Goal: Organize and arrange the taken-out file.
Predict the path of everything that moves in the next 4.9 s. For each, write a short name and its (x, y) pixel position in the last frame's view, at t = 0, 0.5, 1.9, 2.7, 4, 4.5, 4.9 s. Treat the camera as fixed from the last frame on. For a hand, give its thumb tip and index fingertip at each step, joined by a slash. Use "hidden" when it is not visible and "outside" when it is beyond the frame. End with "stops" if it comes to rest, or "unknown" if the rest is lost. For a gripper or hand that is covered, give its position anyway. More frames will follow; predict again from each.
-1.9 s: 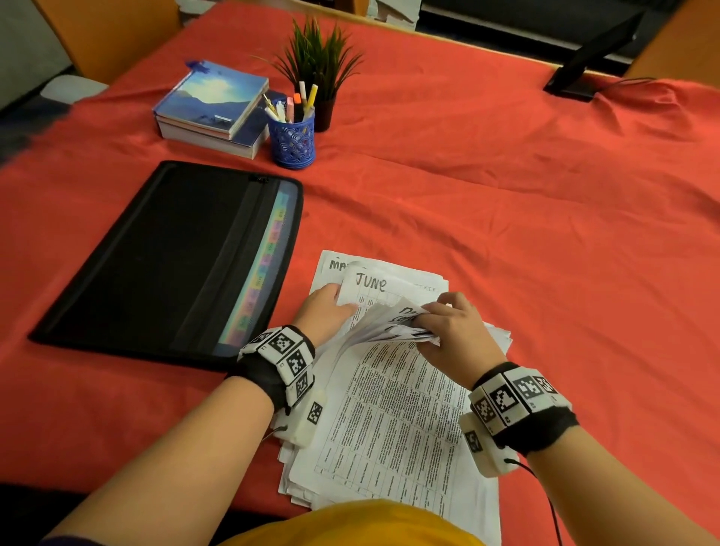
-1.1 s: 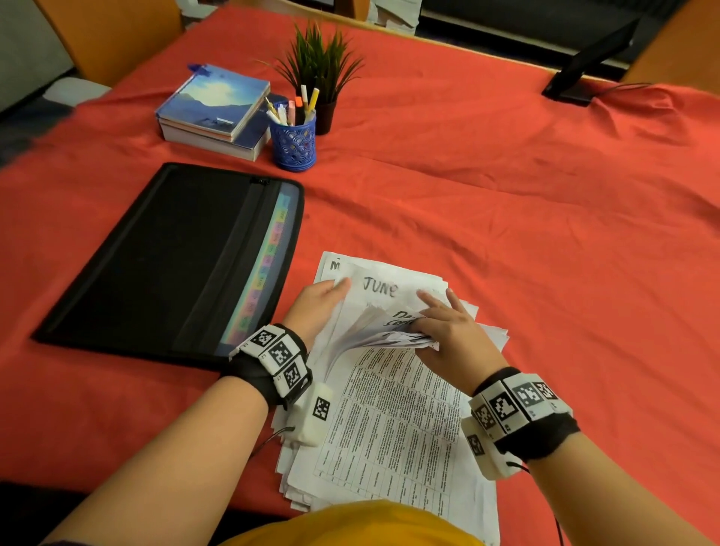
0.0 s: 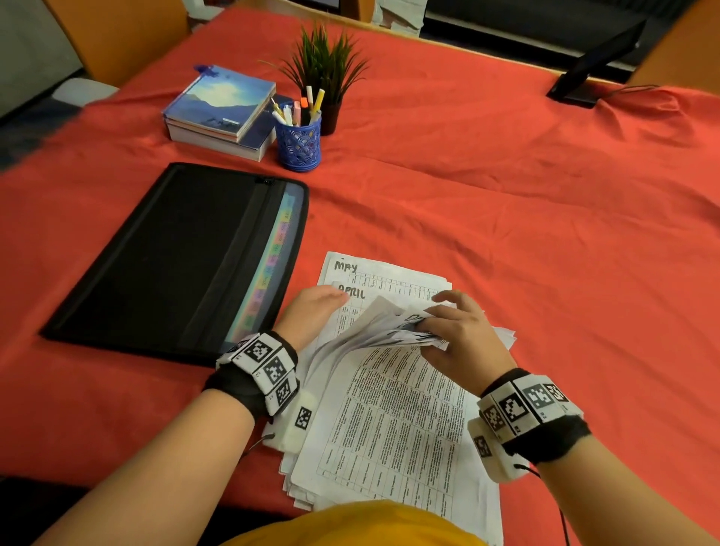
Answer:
stack of printed papers: (396, 405) (396, 408) (427, 428) (401, 407) (393, 402) stops
printed sheet labeled April: (351, 306) hidden (293, 228) (369, 304) hidden hidden hidden
left hand: (347, 295)/(352, 298) (347, 325)/(353, 323) (232, 188)/(231, 172) (359, 339)/(366, 325) (338, 302)/(329, 283) (341, 304)/(328, 311) (333, 293)/(346, 284)
right hand: (427, 347)/(412, 335) (423, 357)/(412, 352) (483, 346)/(475, 339) (407, 314)/(412, 282) (418, 348)/(406, 337) (423, 344)/(408, 331) (426, 340)/(412, 331)

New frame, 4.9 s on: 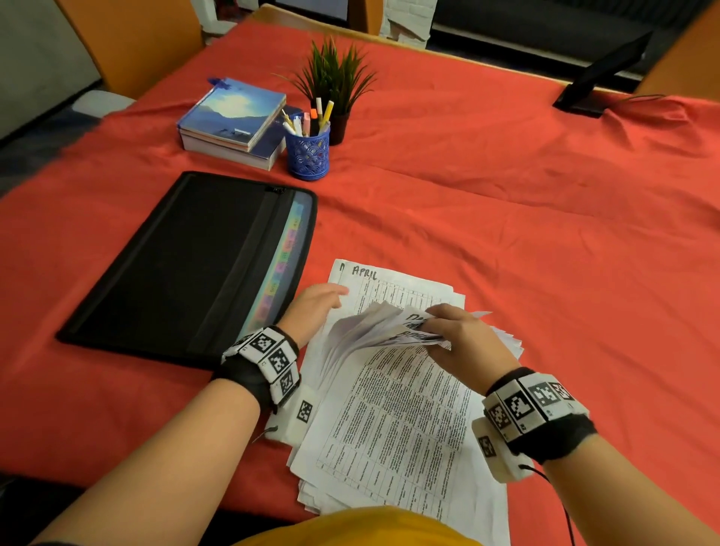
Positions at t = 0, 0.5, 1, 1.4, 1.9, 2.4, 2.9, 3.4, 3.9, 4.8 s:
stack of printed papers: (403, 408) (404, 403) (398, 409) (437, 434) (414, 418) (411, 409) (405, 409) (402, 403) (405, 406) (408, 411)
printed sheet labeled April: (382, 293) (393, 288) (314, 173) (347, 228) hidden hidden hidden hidden hidden hidden
printed sheets labeled May: (381, 289) (369, 290) (354, 292) (354, 292) (354, 292) (354, 292) (354, 292) (365, 291) (371, 292) (377, 298)
left hand: (340, 300)/(352, 291) (341, 298)/(325, 313) (239, 125)/(240, 136) (275, 166)/(285, 171) (376, 318)/(374, 327) (385, 336)/(380, 332) (355, 326)/(351, 335) (332, 315)/(332, 297) (342, 316)/(333, 297) (359, 326)/(353, 328)
right hand: (432, 348)/(418, 339) (431, 344)/(422, 338) (419, 323)/(416, 317) (507, 354)/(511, 349) (436, 331)/(425, 314) (426, 330)/(427, 313) (425, 343)/(422, 335) (423, 340)/(409, 334) (431, 351)/(420, 341) (441, 356)/(432, 346)

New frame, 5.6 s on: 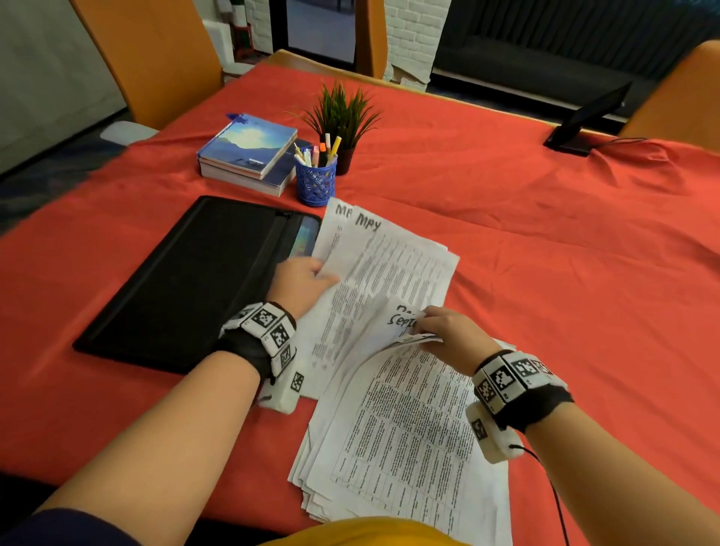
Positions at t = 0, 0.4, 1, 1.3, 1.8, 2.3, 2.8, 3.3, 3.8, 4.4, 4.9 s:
stack of printed papers: (405, 428) (407, 421) (469, 436) (420, 433) (400, 438) (405, 433) (412, 442) (415, 445) (420, 444) stops
printed sheets labeled May: (366, 287) (339, 178) (378, 336) (373, 300) hidden hidden hidden hidden hidden hidden hidden
left hand: (335, 277)/(326, 286) (289, 136)/(289, 143) (370, 332)/(370, 312) (360, 327)/(366, 327) (343, 369)/(367, 359) (354, 331)/(362, 326) (373, 357)/(361, 327) (371, 362)/(370, 357) (379, 334)/(353, 349) (376, 328)/(374, 335) (379, 323)/(382, 337)
right hand: (422, 347)/(412, 338) (422, 338)/(418, 331) (513, 346)/(509, 332) (418, 347)/(413, 328) (421, 350)/(418, 326) (432, 359)/(425, 361) (440, 371)/(427, 371) (447, 381)/(434, 373) (447, 381)/(432, 373) (445, 379)/(431, 367) (436, 375)/(424, 364)

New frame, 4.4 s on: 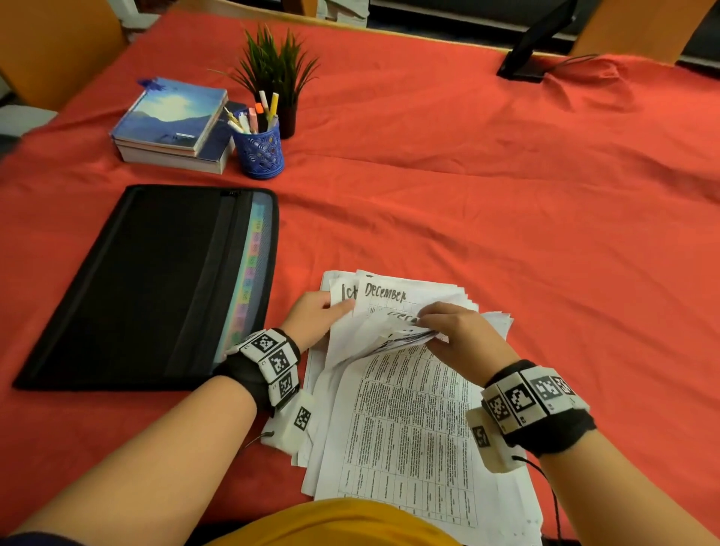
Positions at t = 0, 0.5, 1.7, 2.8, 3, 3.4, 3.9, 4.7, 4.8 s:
left hand: (353, 303)/(352, 310) (354, 297)/(360, 310) (351, 311)/(345, 320) (350, 323)/(339, 330) (344, 321)/(337, 330) (341, 318)/(339, 321) (344, 313)/(341, 314) (356, 311)/(361, 314) (356, 309)/(360, 311)
right hand: (430, 342)/(414, 332) (421, 340)/(407, 331) (427, 342)/(408, 330) (422, 337)/(406, 326) (424, 338)/(407, 326) (425, 338)/(407, 330) (422, 335)/(404, 328) (415, 328)/(403, 319) (414, 328)/(404, 317)

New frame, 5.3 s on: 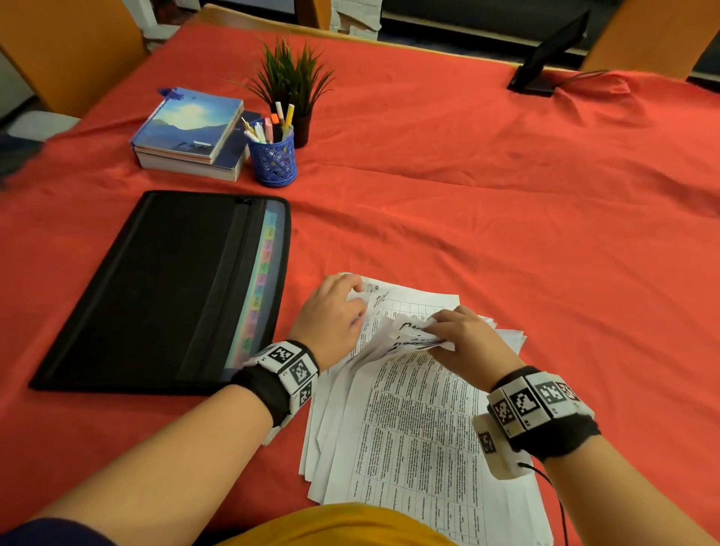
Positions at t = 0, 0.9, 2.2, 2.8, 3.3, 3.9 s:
left hand: (358, 321)/(356, 320) (353, 319)/(345, 319) (344, 308)/(343, 313) (369, 319)/(372, 304) (376, 309)/(364, 288) (362, 319)/(365, 311)

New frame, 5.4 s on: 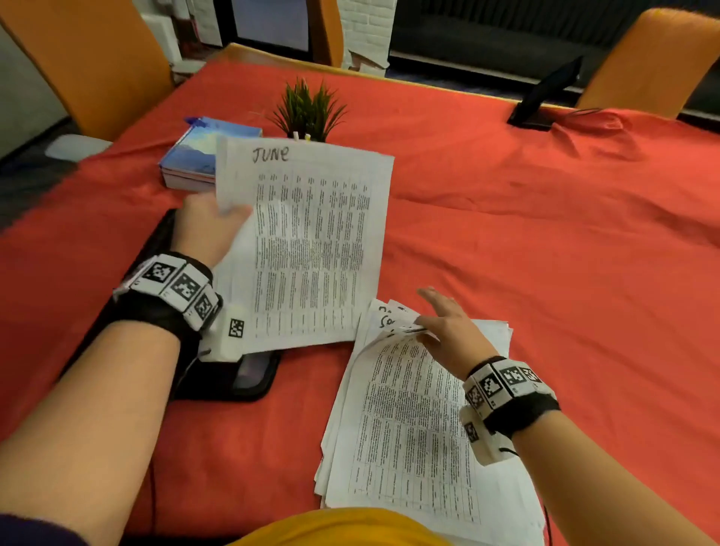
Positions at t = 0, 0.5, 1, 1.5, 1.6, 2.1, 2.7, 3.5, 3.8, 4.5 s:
stack of printed papers: (416, 422) (469, 437) (434, 445) (432, 434) (432, 432) (433, 435) (432, 437) (412, 426) stops
printed sheets labeled June: (306, 248) (358, 296) (375, 340) (389, 331) (389, 330) (393, 335) hidden hidden hidden hidden
printed sheet labeled July: hidden hidden hidden hidden hidden hidden hidden (399, 293) (397, 303) (334, 260)
left hand: (248, 205)/(241, 202) (306, 249)/(308, 239) (366, 350)/(371, 347) (380, 343)/(377, 336) (372, 334)/(374, 333) (383, 331)/(382, 335) (373, 327)/(355, 315) (363, 311)/(374, 307) (374, 322)/(382, 325) (287, 236)/(301, 200)
right hand: (424, 343)/(418, 335) (537, 355)/(536, 356) (441, 351)/(436, 341) (441, 359)/(439, 349) (442, 361)/(437, 350) (448, 358)/(440, 349) (449, 374)/(440, 368) (422, 354)/(415, 346) (415, 348)/(404, 337) (408, 329)/(396, 314)

